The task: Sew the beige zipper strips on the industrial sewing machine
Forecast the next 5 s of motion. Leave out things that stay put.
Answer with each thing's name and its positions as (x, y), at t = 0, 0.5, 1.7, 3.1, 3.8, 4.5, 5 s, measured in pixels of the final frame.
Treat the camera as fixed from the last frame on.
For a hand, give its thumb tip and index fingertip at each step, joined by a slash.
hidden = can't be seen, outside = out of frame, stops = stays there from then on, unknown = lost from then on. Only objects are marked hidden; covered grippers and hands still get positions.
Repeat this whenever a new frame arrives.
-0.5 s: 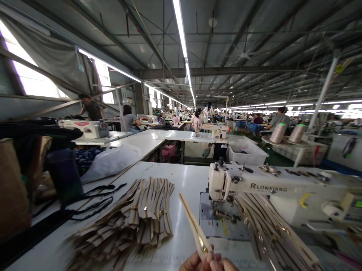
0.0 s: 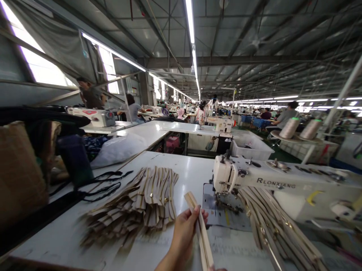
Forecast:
beige zipper strip: hidden (213, 210) (217, 210) (215, 208) (216, 209) (217, 206) (216, 198)

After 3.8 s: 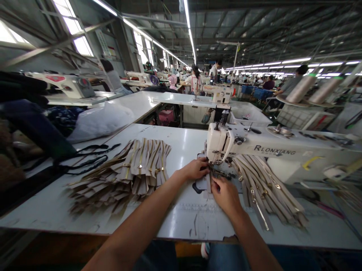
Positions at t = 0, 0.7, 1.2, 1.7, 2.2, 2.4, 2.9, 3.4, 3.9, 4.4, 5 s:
beige zipper strip: (208, 177) (209, 174) (208, 167) (209, 166) (209, 167) (209, 168) (209, 168) (208, 166) (208, 164) (207, 161) (204, 154)
left hand: (208, 171)/(208, 171) (208, 170)/(208, 171) (207, 171)/(206, 167) (210, 184)/(215, 184) (211, 185)/(214, 186) (212, 185)/(214, 186) (211, 185)/(214, 186) (210, 184)/(213, 184) (210, 179)/(211, 178) (208, 177)/(210, 169) (205, 179)/(208, 165)
right hand: (214, 184)/(211, 178) (214, 182)/(211, 177) (215, 182)/(211, 178) (216, 188)/(215, 187) (216, 191)/(214, 190) (218, 190)/(213, 190) (218, 191)/(214, 195) (217, 187)/(215, 192) (216, 181)/(211, 177) (216, 183)/(213, 175) (215, 184)/(212, 178)

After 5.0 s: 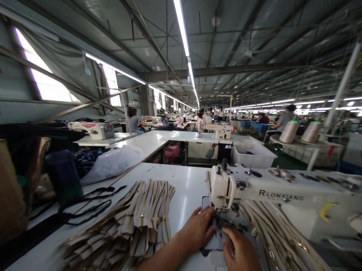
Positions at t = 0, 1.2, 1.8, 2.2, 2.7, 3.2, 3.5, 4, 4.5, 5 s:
beige zipper strip: (212, 197) (233, 252) outside outside stops
left hand: (214, 231)/(216, 211) (228, 230)/(220, 223) (220, 235)/(222, 238) (221, 237)/(226, 232) (220, 237)/(226, 234) (221, 235)/(225, 234) (219, 232)/(222, 234) (218, 226)/(222, 227) (218, 231)/(221, 228) (220, 230)/(226, 230)
right hand: (227, 240)/(222, 230) (235, 230)/(227, 226) (228, 239)/(223, 236) (228, 238)/(224, 239) (228, 237)/(225, 241) (227, 237)/(224, 237) (226, 237)/(222, 235) (225, 234)/(221, 230) (225, 234)/(221, 228) (226, 236)/(223, 232)

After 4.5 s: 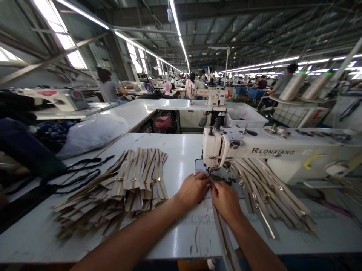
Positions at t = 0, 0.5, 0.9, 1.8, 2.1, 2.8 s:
beige zipper strip: (220, 226) (221, 226) (220, 221) (214, 203) (211, 191) (209, 192)
right hand: (215, 187)/(212, 182) (216, 188)/(213, 186) (219, 200)/(214, 195) (214, 187)/(212, 185) (214, 186)/(211, 181) (213, 188)/(210, 183)

